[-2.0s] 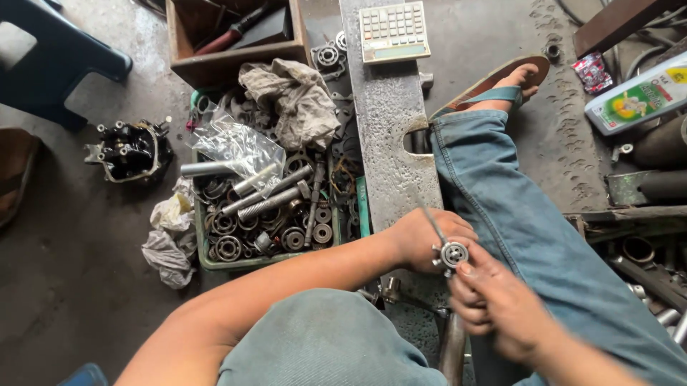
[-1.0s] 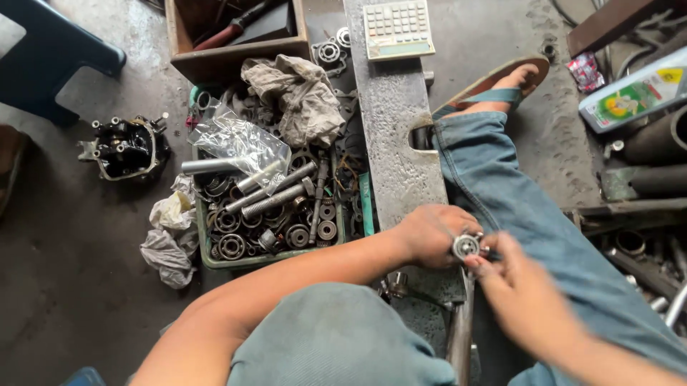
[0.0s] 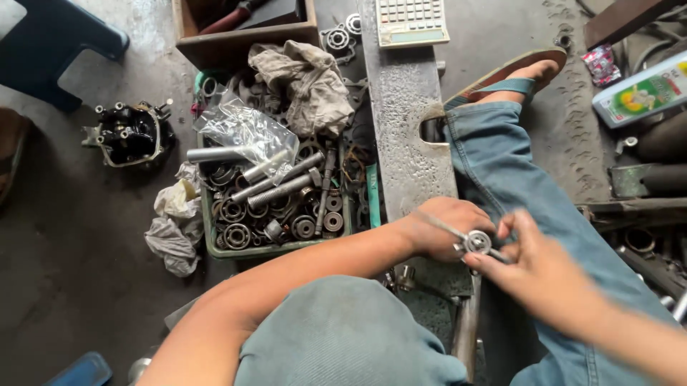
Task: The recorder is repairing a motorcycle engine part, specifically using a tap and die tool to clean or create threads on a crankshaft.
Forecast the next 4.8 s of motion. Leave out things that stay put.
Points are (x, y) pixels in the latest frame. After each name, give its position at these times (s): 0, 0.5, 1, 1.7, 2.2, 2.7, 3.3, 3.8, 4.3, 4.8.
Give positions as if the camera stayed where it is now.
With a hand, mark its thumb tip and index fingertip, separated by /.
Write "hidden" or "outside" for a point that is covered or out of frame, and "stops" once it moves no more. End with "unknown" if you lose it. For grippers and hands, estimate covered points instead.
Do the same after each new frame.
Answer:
steel die holder with two handles: (478, 243) (468, 239) (472, 255) (479, 255) (475, 249) (469, 249) (480, 239) (608, 258) (628, 213) (603, 214)
motorcycle crankshaft with bearing: hidden hidden hidden hidden (466, 257) (460, 257) (494, 249) (538, 238) (527, 208) (512, 210)
left hand: (472, 255)/(484, 240) (473, 248)/(481, 229) (472, 259)/(480, 241) (472, 256)/(478, 246) (475, 255)/(472, 244) (464, 257)/(478, 243) (480, 249)/(481, 235) (518, 287)/(569, 189) (523, 260)/(503, 190) (512, 260)/(485, 193)
right hand: (470, 258)/(499, 235) (481, 244)/(475, 253) (465, 258)/(447, 229) (498, 230)/(492, 186) (495, 252)/(491, 229) (479, 274)/(476, 277) (476, 263)/(474, 245) (650, 231)/(574, 244) outside/(601, 196) (678, 187)/(579, 200)

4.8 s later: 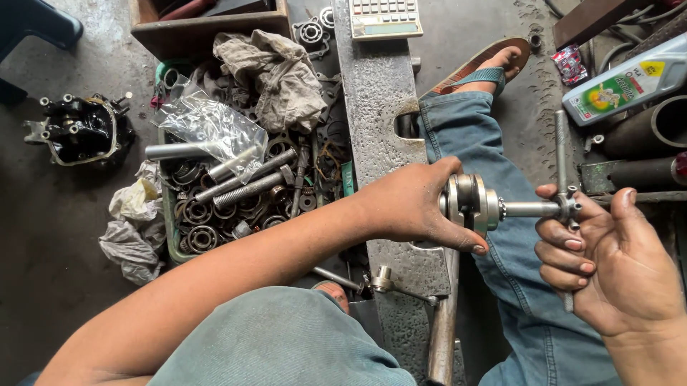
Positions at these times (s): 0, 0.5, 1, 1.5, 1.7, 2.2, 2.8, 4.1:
steel die holder with two handles: (566, 208) (509, 232) (460, 235) (447, 238) (445, 238) (441, 238) (443, 244) (441, 238)
motorcycle crankshaft with bearing: (480, 206) (466, 226) (447, 233) hidden hidden hidden hidden hidden
left hand: (479, 255)/(454, 189) (450, 269)/(473, 200) (448, 248)/(455, 234) (443, 246)/(459, 222) (443, 246)/(452, 226) (446, 247)/(465, 231) (450, 252)/(449, 240) (442, 258)/(460, 233)
right hand: (633, 180)/(543, 194) (583, 201)/(491, 223) (496, 218)/(446, 224) (462, 241)/(435, 220) (455, 246)/(436, 225) (451, 249)/(458, 232) (458, 245)/(440, 212) (434, 257)/(454, 265)

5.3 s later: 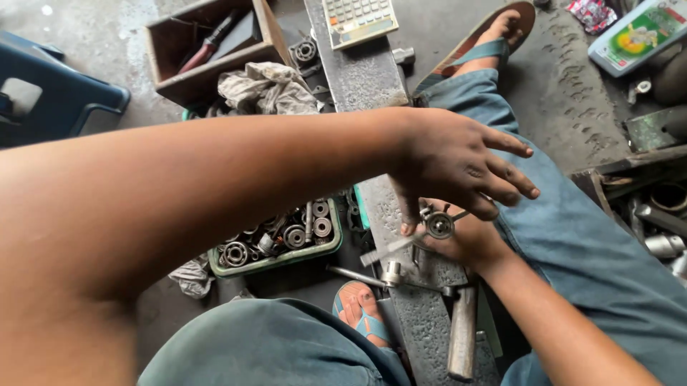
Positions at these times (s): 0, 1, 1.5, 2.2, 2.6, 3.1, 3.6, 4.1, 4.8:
steel die holder with two handles: (439, 224) (444, 223) (446, 229) (443, 227) (455, 228) (450, 224) (446, 221) (444, 221) (481, 180)
motorcycle crankshaft with bearing: (427, 227) (428, 226) (436, 235) (432, 231) (432, 225) (434, 229) (431, 226) (427, 216) (445, 204)
left hand: (400, 231)/(491, 218) (424, 195)/(425, 202) (620, 191)/(628, 185) (415, 226)/(406, 199) (446, 209)/(468, 161) (386, 232)/(376, 224) (384, 210)/(387, 198) (548, 275)/(556, 257) (435, 171)/(467, 110)
right hand: (415, 235)/(415, 198) (414, 216)/(422, 199) (418, 218)/(424, 199) (422, 217)/(424, 204) (423, 212)/(426, 200) (423, 220)/(429, 203) (424, 212)/(429, 199) (421, 214)/(426, 195) (452, 186)/(445, 185)

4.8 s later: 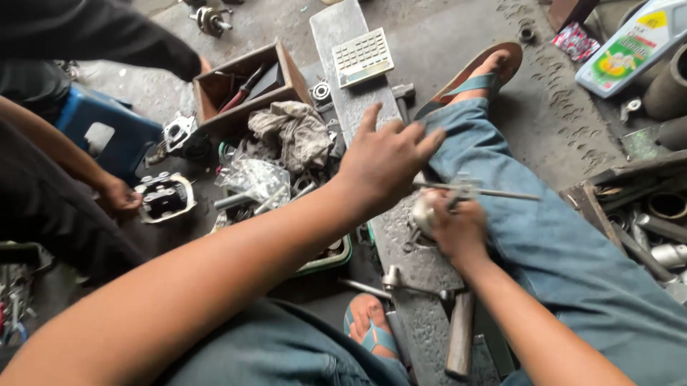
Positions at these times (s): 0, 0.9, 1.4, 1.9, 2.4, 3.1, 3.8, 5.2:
steel die holder with two handles: (464, 190) (538, 179) (433, 238) (430, 239) (418, 221) (411, 227) (415, 225) (405, 220)
motorcycle crankshaft with bearing: (432, 212) (461, 201) (423, 218) (419, 227) (414, 217) hidden hidden (395, 217)
left hand: (413, 179)/(435, 125) (434, 211)/(447, 150) (429, 236)/(433, 162) (420, 244)/(444, 215) (432, 228)/(431, 210) (429, 235)/(431, 214) (427, 240)/(430, 214) (369, 234)/(381, 186)
right hand: (436, 195)/(432, 196) (470, 178)/(448, 173) (413, 226)/(430, 178) (444, 264)/(453, 227) (431, 223)/(443, 227) (435, 253)/(446, 245) (418, 248)/(433, 241) (387, 221)/(392, 194)

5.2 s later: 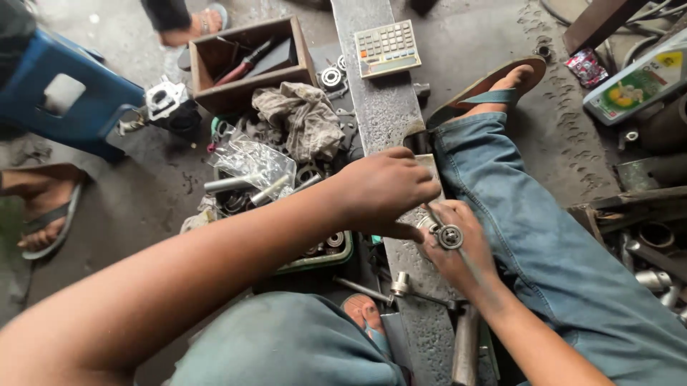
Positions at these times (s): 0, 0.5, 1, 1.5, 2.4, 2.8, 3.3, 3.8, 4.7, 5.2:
steel die holder with two handles: (450, 237) (476, 234) (463, 237) (482, 239) (466, 231) (470, 231) (473, 231) (484, 236) (480, 236) (472, 237)
motorcycle crankshaft with bearing: (432, 229) (454, 225) (452, 232) (453, 241) (447, 228) (446, 230) hidden hidden hidden hidden
left hand: (410, 247)/(427, 200) (457, 241)/(451, 268) (413, 287)/(409, 276) (457, 197)/(454, 191) (406, 274)/(407, 263) (444, 285)/(451, 266) (429, 356)/(428, 344) (457, 225)/(474, 213) (471, 259)/(494, 207) (475, 231)/(499, 225)
right hand: (423, 233)/(429, 206) (451, 215)/(448, 212) (456, 217)/(455, 215) (449, 221)/(445, 219) (450, 216)/(450, 212) (446, 220)/(451, 217) (454, 220)/(452, 214) (445, 224)/(454, 212) (447, 228)/(454, 235) (442, 227)/(453, 213)

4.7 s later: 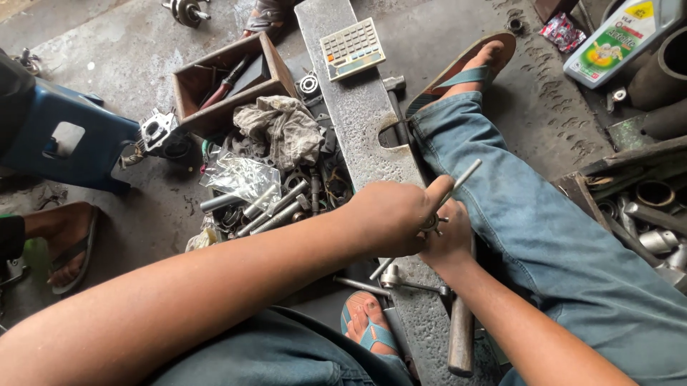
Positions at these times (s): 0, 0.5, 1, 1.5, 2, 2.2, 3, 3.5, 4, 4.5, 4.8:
steel die holder with two handles: (433, 219) (425, 221) (425, 219) (428, 234) (426, 227) (427, 226) (347, 195) (376, 322) (360, 298) (344, 273) (324, 229)
motorcycle crankshaft with bearing: hidden hidden hidden hidden (410, 229) (415, 230) (450, 238) outside (575, 375) (569, 376) (534, 345)
left hand: (427, 243)/(443, 187) (427, 214)/(449, 204) (435, 198)/(413, 212) (419, 236)/(449, 212) (402, 178)/(383, 182) (418, 218)/(458, 201) (353, 212)/(375, 190) (374, 348)/(381, 348) unknown
right hand: (414, 215)/(422, 220) (408, 214)/(417, 199) (409, 216)/(416, 207) (402, 223)/(418, 213) (406, 214)/(413, 208) (406, 219)/(413, 204) (453, 208)/(425, 217) outside/(453, 377) outside/(494, 377) outside/(498, 366) (583, 359)/(482, 327)

